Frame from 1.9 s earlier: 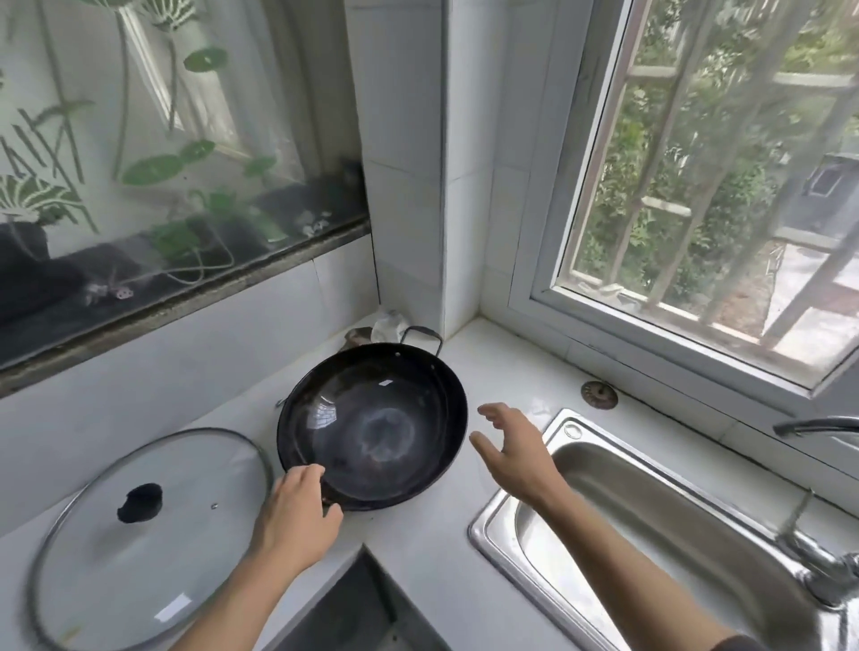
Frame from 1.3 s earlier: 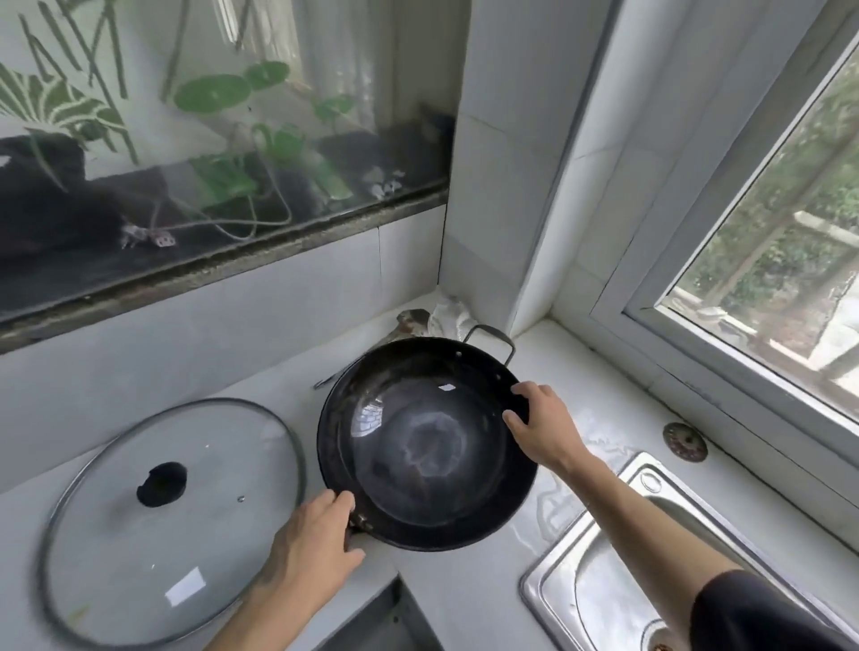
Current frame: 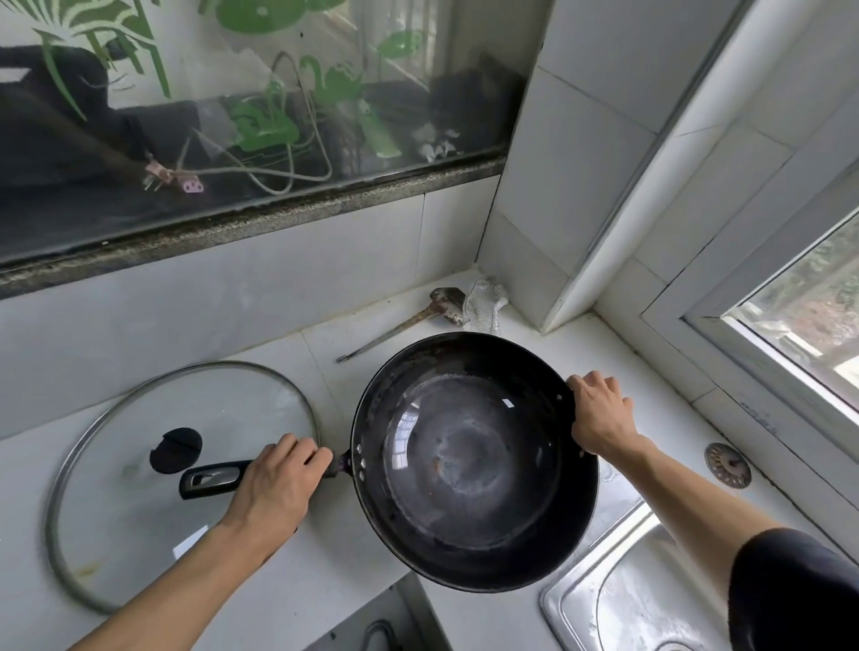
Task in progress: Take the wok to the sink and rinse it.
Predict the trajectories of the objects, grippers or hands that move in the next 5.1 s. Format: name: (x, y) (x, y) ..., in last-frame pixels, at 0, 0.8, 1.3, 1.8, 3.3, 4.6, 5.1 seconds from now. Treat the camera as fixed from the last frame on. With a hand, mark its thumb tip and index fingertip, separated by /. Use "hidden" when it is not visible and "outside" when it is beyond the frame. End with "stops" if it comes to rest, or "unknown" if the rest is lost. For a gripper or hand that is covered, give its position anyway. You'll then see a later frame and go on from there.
black wok with long handle: (474, 462) (607, 632) outside outside outside outside outside
left hand: (278, 507)/(309, 482) (376, 553)/(414, 550) (492, 538)/(532, 557) (584, 579)/(636, 613) (637, 565)/(649, 566) (628, 556)/(636, 560) (629, 553)/(637, 559)
right hand: (583, 415)/(572, 392) outside/(780, 609) outside outside outside outside outside

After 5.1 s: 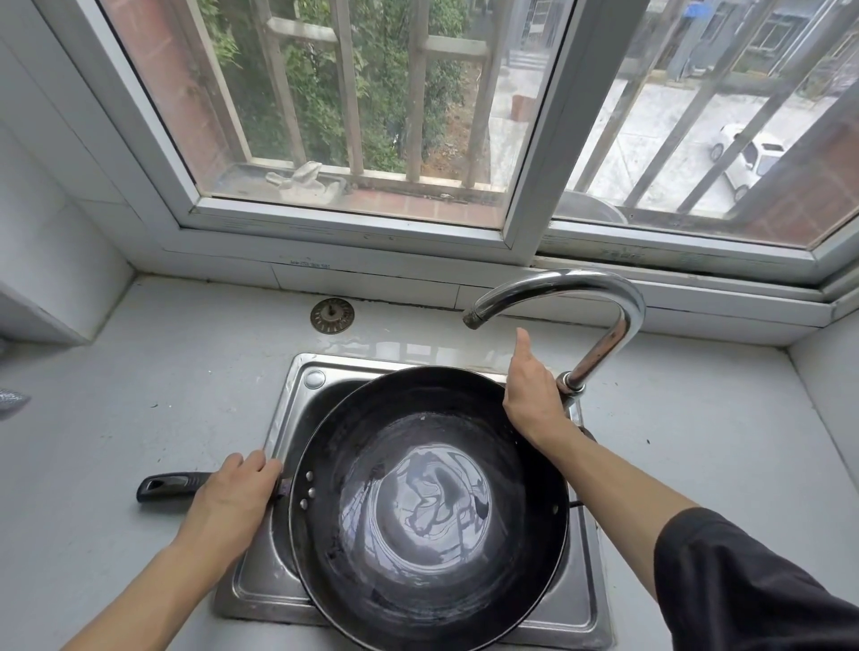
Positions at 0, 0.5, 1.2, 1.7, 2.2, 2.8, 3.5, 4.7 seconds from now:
black wok with long handle: (428, 510) (428, 510) (429, 510) (431, 508) (421, 508) (422, 509) (425, 510) (509, 536)
left hand: (254, 486)/(272, 479) (254, 487)/(273, 477) (248, 488)/(269, 479) (244, 487)/(267, 478) (249, 488)/(272, 479) (250, 494)/(270, 480) (259, 522)/(272, 497) (355, 488)/(365, 456)
right hand: (524, 388)/(528, 329) (523, 388)/(521, 331) (523, 391)/(514, 334) (510, 383)/(517, 332) (561, 493)/(557, 439) (550, 494)/(557, 427) (553, 457)/(542, 419) (685, 503)/(662, 447)

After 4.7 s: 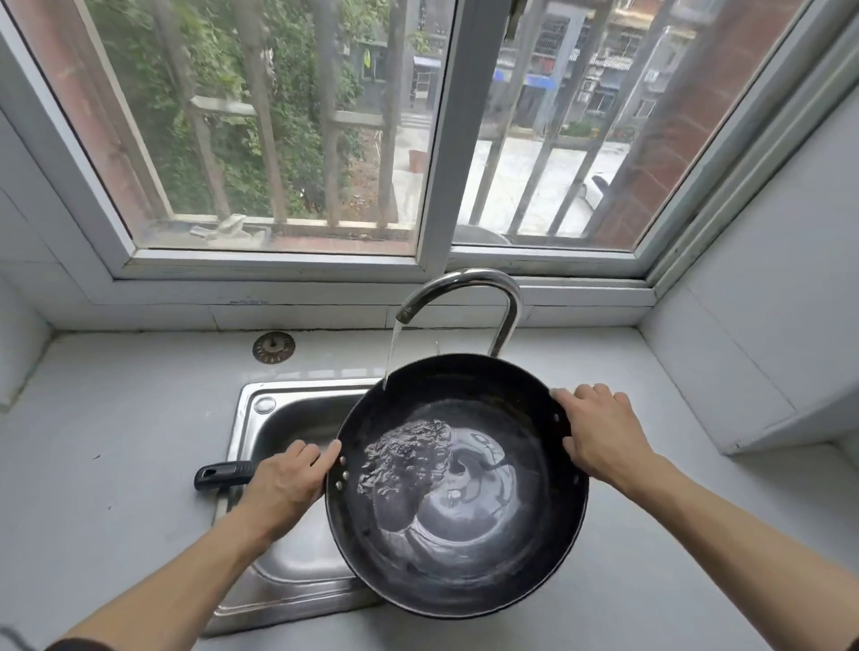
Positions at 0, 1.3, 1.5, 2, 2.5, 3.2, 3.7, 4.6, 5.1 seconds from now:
black wok with long handle: (456, 486) (473, 462) (481, 461) (478, 452) (474, 440) (483, 425) (494, 430) (432, 411) (384, 392)
left hand: (323, 477)/(327, 454) (329, 444)/(349, 405) (340, 438)/(359, 398) (344, 422)/(348, 398) (342, 416)/(345, 396) (354, 391)/(356, 374) (371, 393)/(368, 379) (293, 387)/(299, 370) (241, 378)/(248, 359)
right hand: (572, 428)/(553, 394) (604, 449)/(594, 401) (620, 458)/(613, 409) (612, 466)/(612, 413) (600, 463)/(602, 416) (593, 473)/(606, 433) (606, 480)/(616, 441) (543, 443)/(548, 410) (492, 419)/(496, 391)

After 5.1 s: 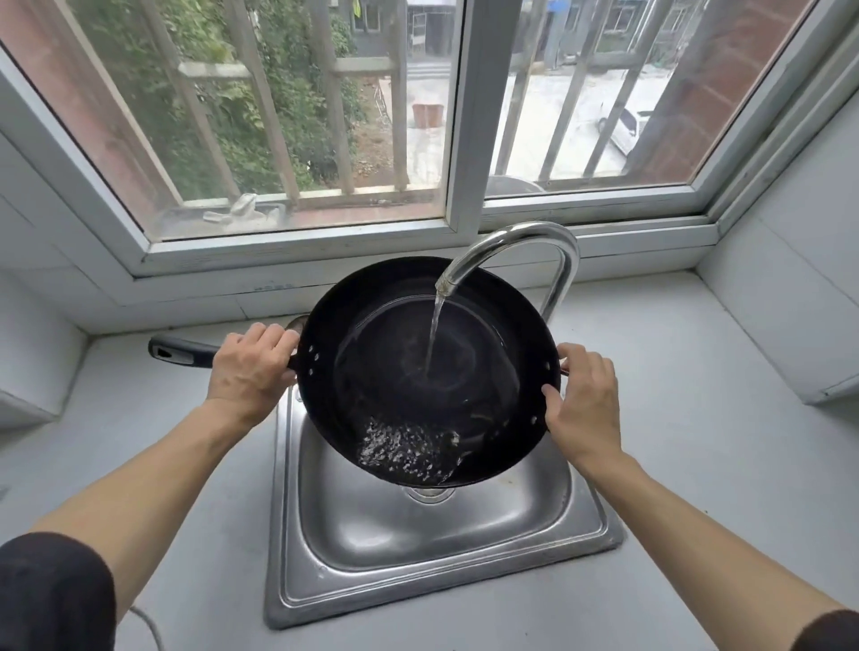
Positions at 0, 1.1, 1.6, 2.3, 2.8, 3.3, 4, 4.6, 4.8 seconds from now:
black wok with long handle: (428, 372) (345, 344) (321, 384) (320, 436) (366, 460) (387, 502) (411, 517) (433, 470) (445, 467)
left hand: (276, 370)/(280, 349) (179, 358)/(177, 350) (163, 394)/(151, 388) (141, 449)/(132, 445) (200, 461)/(184, 461) (216, 478)/(244, 438) (225, 502)/(242, 468) (248, 466)/(275, 424) (268, 460)/(293, 417)
right hand: (550, 391)/(554, 360) (472, 352)/(476, 328) (451, 378)/(453, 354) (452, 397)/(446, 377) (498, 401)/(482, 396) (515, 426)/(510, 429) (536, 428)/(507, 393) (567, 397)/(531, 369) (586, 399)/(546, 372)

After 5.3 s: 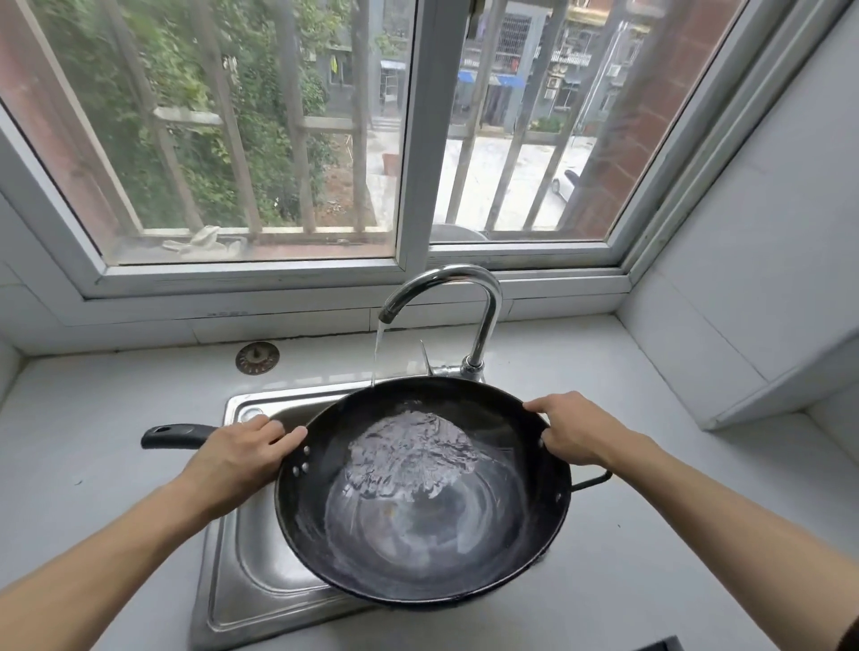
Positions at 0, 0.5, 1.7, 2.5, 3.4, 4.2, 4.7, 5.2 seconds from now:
black wok with long handle: (423, 490) (446, 481) (369, 467) (342, 447) (358, 488) (344, 424) (342, 407) (355, 406)
left hand: (268, 458)/(292, 433) (303, 438)/(318, 421) (212, 459)/(213, 446) (203, 509)/(196, 486) (187, 551)/(204, 535) (178, 490)/(193, 479) (178, 473)/(195, 461) (192, 464)/(212, 452)
right hand: (553, 430)/(520, 409) (581, 425)/(549, 393) (487, 409)/(464, 369) (462, 422)/(452, 418) (480, 479)/(467, 450) (471, 423)/(460, 402) (461, 405)/(451, 387) (470, 410)/(463, 391)

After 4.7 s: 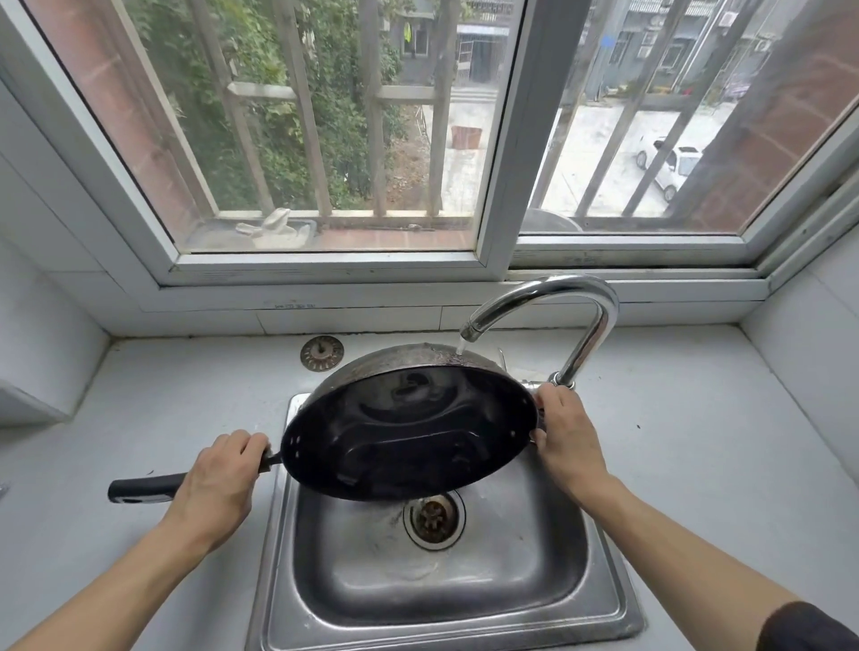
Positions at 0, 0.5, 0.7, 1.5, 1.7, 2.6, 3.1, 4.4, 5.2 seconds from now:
black wok with long handle: (409, 425) (423, 425) (432, 425) (489, 436) (495, 436) (497, 436) (448, 427) (378, 433) (409, 483)
left hand: (238, 483)/(254, 472) (251, 474)/(271, 464) (257, 465)/(277, 453) (321, 403)/(340, 395) (322, 394)/(346, 387) (326, 384)/(348, 382) (283, 415)/(295, 406) (213, 513)/(225, 494) (216, 496)/(239, 470)
right hand: (545, 433)/(536, 413) (555, 440)/(551, 418) (560, 454)/(561, 428) (601, 504)/(621, 488) (601, 507)/(625, 492) (600, 509)/(622, 492) (574, 472)/(585, 459) (526, 418)/(518, 396) (550, 427)/(553, 422)

